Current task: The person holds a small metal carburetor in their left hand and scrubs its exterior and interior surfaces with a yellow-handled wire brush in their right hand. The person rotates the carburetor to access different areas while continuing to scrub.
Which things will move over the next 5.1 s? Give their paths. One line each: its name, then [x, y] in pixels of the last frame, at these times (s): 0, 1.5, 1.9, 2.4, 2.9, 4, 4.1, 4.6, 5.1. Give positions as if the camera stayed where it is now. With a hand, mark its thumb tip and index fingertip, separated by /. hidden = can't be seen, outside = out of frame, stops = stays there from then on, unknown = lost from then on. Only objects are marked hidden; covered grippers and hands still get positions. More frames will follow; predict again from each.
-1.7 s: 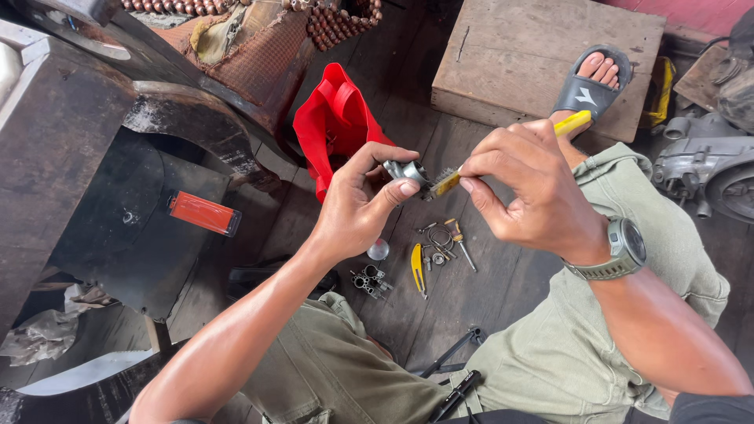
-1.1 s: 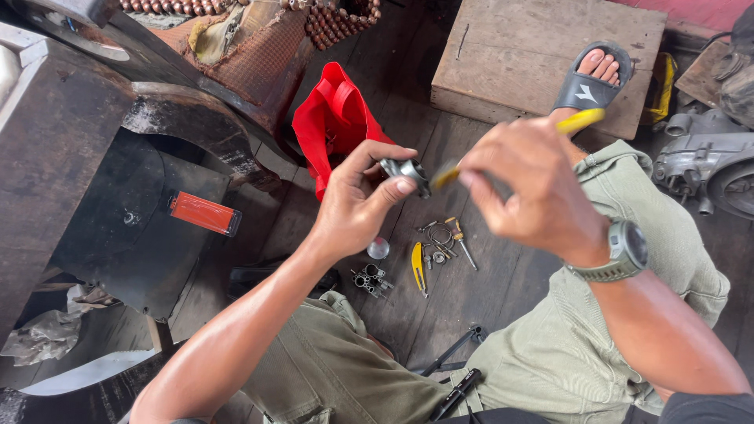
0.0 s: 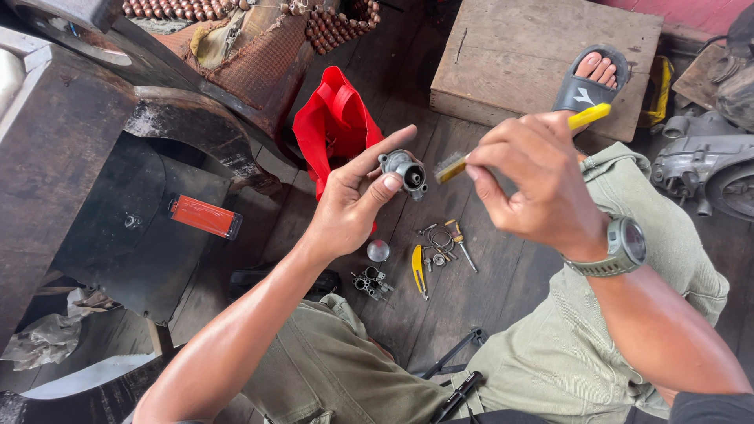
yellow-handled wire brush: [518, 141] [480, 173] [495, 168] [478, 184] [470, 187] [465, 181] [462, 189] [468, 182] [458, 193]
left hand: [399, 176]/[407, 131] [404, 177]/[418, 172] [398, 176]/[413, 171] [406, 177]/[421, 171] [401, 175]/[417, 168] [383, 169]/[401, 161] [398, 178]/[413, 169] [382, 169]/[397, 160] [407, 180]/[421, 170]
right hand: [470, 163]/[473, 168] [449, 189]/[449, 189] [465, 177]/[473, 178] [450, 189]/[458, 191] [456, 188]/[462, 192] [454, 184]/[461, 186] [448, 188]/[456, 190] [453, 184]/[460, 186] [441, 194]/[449, 198]

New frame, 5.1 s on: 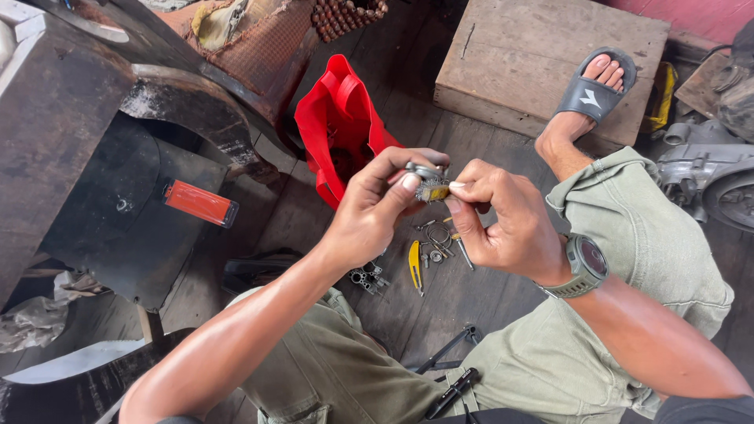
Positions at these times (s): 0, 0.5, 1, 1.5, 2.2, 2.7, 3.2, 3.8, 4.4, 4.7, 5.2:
yellow-handled wire brush: [469, 193] [481, 181] [480, 183] [477, 188] [481, 187] [482, 186] [481, 188] [483, 189] [488, 187] stops
left hand: [417, 177]/[432, 168] [404, 172]/[418, 149] [432, 197]/[425, 148] [440, 209]/[431, 149] [426, 196]/[418, 131] [438, 203]/[430, 147] [442, 209]/[431, 152] [441, 209]/[425, 159] stops
right hand: [451, 193]/[459, 198] [465, 181]/[471, 186] [462, 183]/[472, 185] [456, 190]/[464, 191] [463, 187]/[469, 189] [460, 190]/[469, 189] [462, 191]/[469, 191] [462, 193]/[472, 194] [463, 194]/[470, 195] [467, 190]/[475, 192] [460, 190]/[468, 192]

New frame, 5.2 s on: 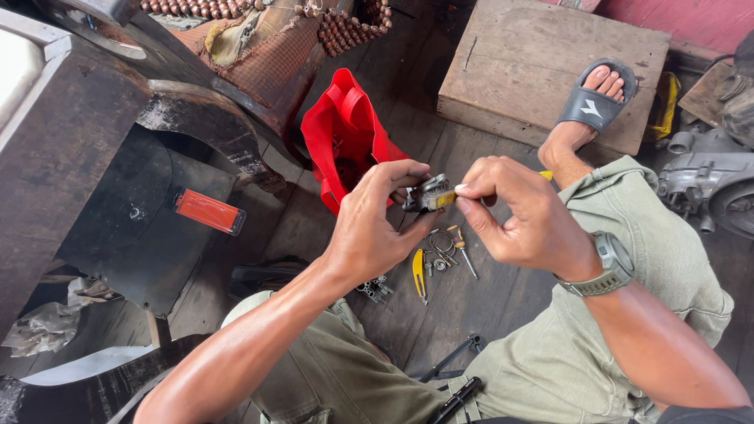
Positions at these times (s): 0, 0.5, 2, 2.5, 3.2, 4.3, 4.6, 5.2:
left hand: [439, 213]/[425, 168] [436, 214]/[420, 168] [438, 211]/[410, 164] [433, 206]/[406, 156] [436, 205]/[423, 165] [438, 210]/[429, 176] [447, 213]/[435, 177] [451, 213]/[439, 178]
right hand: [458, 196]/[466, 198] [463, 193]/[472, 194] [464, 185]/[474, 188] [467, 184]/[473, 185] [466, 183]/[470, 181] [471, 188]/[472, 183] stops

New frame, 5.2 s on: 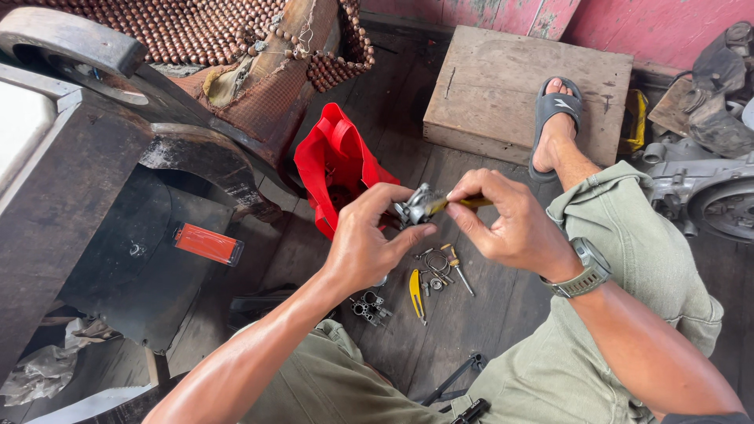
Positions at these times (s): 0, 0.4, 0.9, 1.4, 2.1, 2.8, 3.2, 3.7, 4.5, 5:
right hand: [451, 206]/[453, 198] [456, 201]/[456, 196] [449, 208]/[450, 208] [453, 204]/[453, 203] [454, 203]/[454, 202] [454, 202]/[454, 202] [455, 203]/[455, 204] [450, 212]/[448, 214] [456, 202]/[452, 204] [456, 204]/[453, 206]

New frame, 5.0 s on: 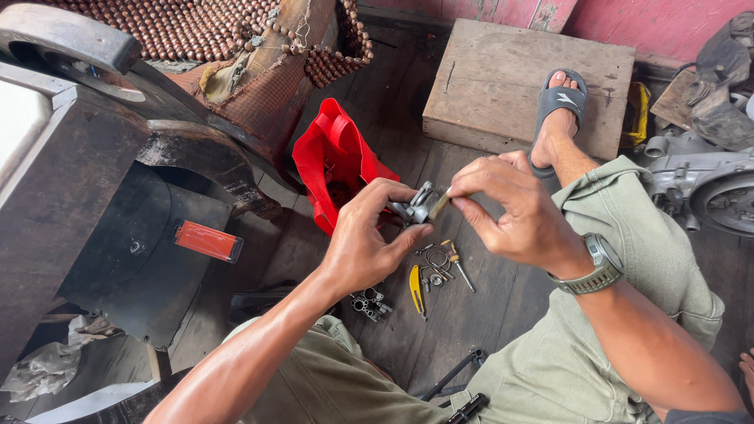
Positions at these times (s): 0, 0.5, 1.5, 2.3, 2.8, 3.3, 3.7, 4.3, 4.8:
right hand: [453, 198]/[449, 200] [446, 207]/[442, 209] [457, 190]/[454, 193] [439, 208]/[437, 210] [443, 206]/[439, 209] [448, 198]/[445, 201] [453, 200]/[447, 201] [453, 198]/[449, 199] [441, 210]/[437, 212]

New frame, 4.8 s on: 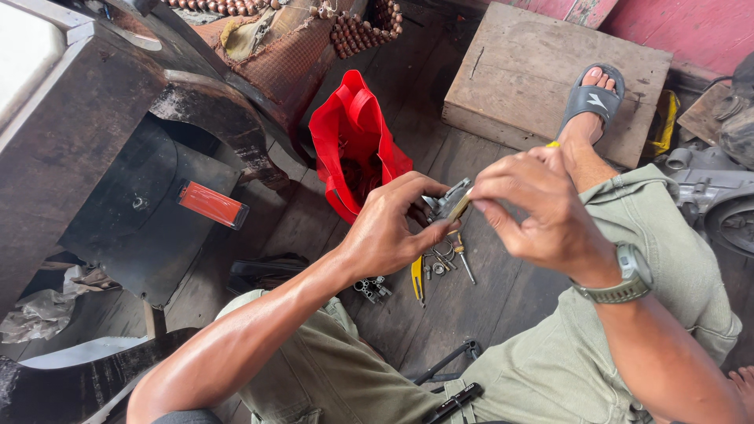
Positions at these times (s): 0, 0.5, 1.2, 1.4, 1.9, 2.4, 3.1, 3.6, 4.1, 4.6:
yellow-handled wire brush: [497, 180] [498, 182] [497, 184] [501, 177] [500, 175] [503, 185] [532, 184] [527, 190] [517, 202] [506, 201]
right hand: [474, 196]/[471, 198] [473, 200]/[469, 201] [472, 202]/[470, 204] [485, 190]/[484, 193] [484, 188]/[483, 189] [476, 198]/[475, 199] [495, 180]/[490, 179] [486, 190]/[484, 190] [483, 199]/[484, 201] [476, 205]/[482, 206]

